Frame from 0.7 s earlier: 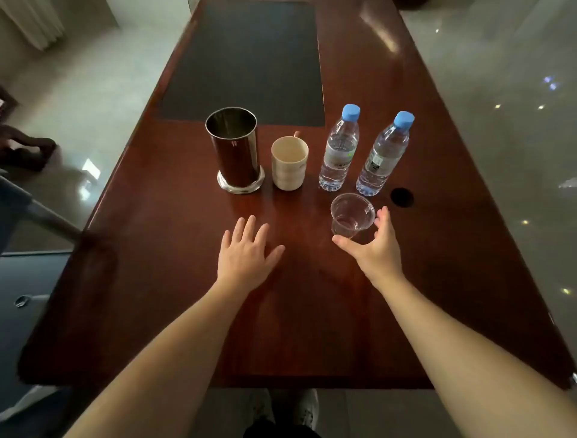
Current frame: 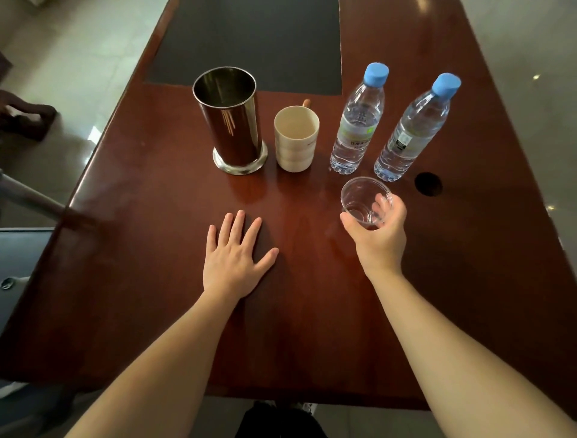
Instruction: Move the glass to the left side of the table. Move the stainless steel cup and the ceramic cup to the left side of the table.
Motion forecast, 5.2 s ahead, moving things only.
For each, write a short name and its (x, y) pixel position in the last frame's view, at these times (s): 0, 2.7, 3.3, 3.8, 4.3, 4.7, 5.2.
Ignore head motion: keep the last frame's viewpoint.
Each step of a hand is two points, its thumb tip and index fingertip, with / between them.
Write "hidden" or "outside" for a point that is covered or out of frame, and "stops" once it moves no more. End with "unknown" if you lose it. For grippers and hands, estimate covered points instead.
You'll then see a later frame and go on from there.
clear plastic cup: (364, 204) (115, 222) stops
stainless steel cup: (232, 121) (232, 121) (232, 121) (232, 121) (232, 121) (235, 114) (169, 81)
cream ceramic mug: (296, 138) (296, 138) (296, 138) (296, 138) (296, 138) (293, 132) (237, 101)
right hand: (343, 213)/(384, 193) (141, 241)/(156, 186) (279, 155)/(294, 112) (279, 153)/(304, 104) (266, 147)/(331, 117) (266, 131)/(308, 117) (207, 102)/(248, 88)

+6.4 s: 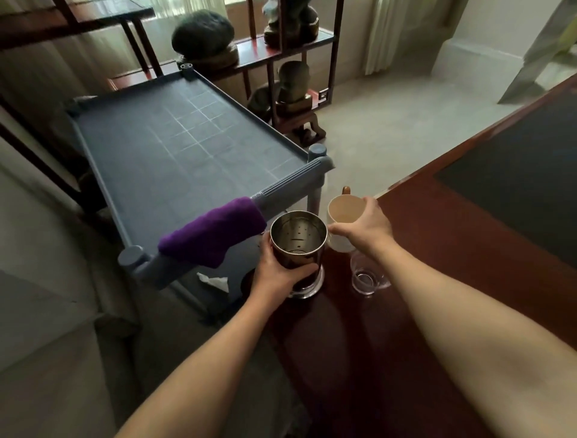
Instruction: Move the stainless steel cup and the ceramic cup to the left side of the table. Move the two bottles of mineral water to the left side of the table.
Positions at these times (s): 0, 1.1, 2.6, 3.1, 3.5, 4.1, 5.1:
cream ceramic mug: (344, 220) (337, 242) stops
water bottle with blue cap: outside outside outside outside outside outside (407, 204)
water bottle with blue cap: outside outside outside outside outside outside (505, 226)
left hand: (317, 270)/(278, 227) (311, 263)/(266, 235) outside outside outside outside (429, 206)/(400, 182)
right hand: (327, 225)/(362, 198) (337, 234)/(359, 217) outside outside outside outside (491, 209)/(516, 209)

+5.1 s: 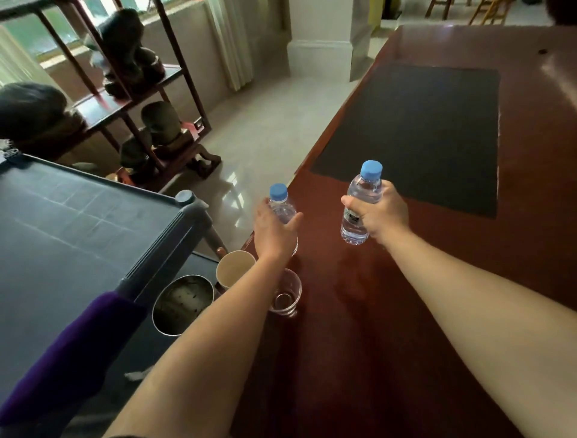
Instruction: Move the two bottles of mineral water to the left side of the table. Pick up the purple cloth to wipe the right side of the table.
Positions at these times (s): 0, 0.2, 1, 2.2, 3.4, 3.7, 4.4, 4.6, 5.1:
water bottle with blue cap: (362, 203) (339, 199) (306, 190) stops
purple cloth: (77, 357) (77, 357) (77, 357) (77, 357) (66, 334) (92, 314) (356, 266) (420, 284) (452, 340)
left hand: (299, 212)/(268, 199) (289, 215)/(261, 205) (290, 217)/(258, 205) (144, 292)/(99, 273) outside outside (307, 240)/(309, 220) (373, 244)/(380, 227) (410, 288)/(418, 276)
right hand: (343, 196)/(363, 186) (319, 193)/(339, 182) (287, 187)/(305, 178) (161, 246)/(174, 207) (75, 312)/(89, 304) (97, 276)/(83, 269) (372, 249)/(359, 244) (446, 272)/(433, 266) (486, 342)/(469, 318)

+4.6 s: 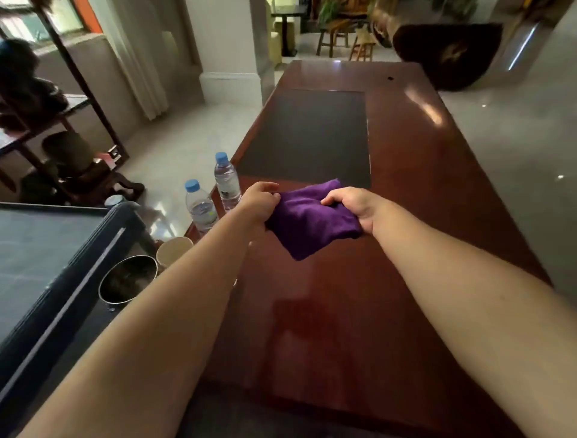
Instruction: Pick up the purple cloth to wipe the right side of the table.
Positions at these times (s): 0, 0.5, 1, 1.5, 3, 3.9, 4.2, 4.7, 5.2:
purple cloth: (311, 219) (338, 253) (356, 303) (464, 315) (437, 300) (383, 272) (353, 290) (444, 297) (403, 271)
left hand: (276, 197)/(280, 187) (307, 226)/(311, 217) (307, 286)/(298, 270) (304, 296)/(289, 273) stops
right hand: (322, 204)/(315, 204) (352, 243)/(344, 235) (368, 293)/(359, 291) (474, 307)/(466, 293) (410, 293)/(440, 283) (358, 271)/(378, 256) (336, 293)/(341, 275) (427, 294)/(441, 286) (381, 262)/(401, 256)

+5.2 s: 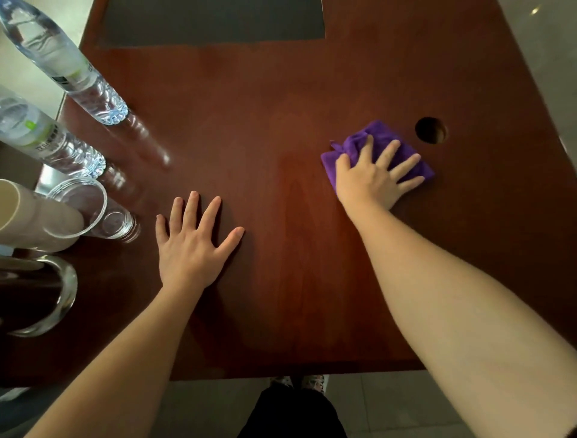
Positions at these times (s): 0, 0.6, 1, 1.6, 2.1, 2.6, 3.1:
purple cloth: (374, 163) (364, 192) (329, 158) (292, 102) (394, 115) (235, 137) (344, 93)
right hand: (344, 156)/(371, 141) (340, 205)/(351, 179) (328, 157)/(337, 138) (268, 111)/(281, 88) (369, 117)/(396, 105) (200, 153)/(209, 127) (322, 98)/(338, 83)

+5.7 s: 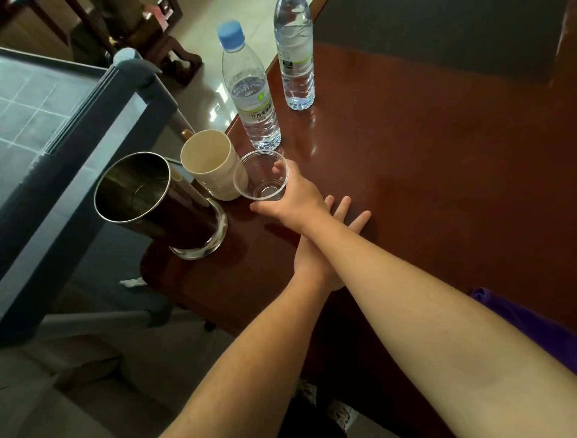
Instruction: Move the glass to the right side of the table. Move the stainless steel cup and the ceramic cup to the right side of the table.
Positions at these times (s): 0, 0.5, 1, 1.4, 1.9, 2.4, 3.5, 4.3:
clear plastic cup: (262, 178) (282, 169) (451, 199) outside outside outside outside hidden
right hand: (249, 206)/(273, 162) (265, 195)/(292, 155) (400, 221)/(446, 184) (503, 260)/(566, 236) (508, 263)/(573, 242) (566, 288)/outside (343, 176)/(378, 120) (187, 185)/(229, 118)

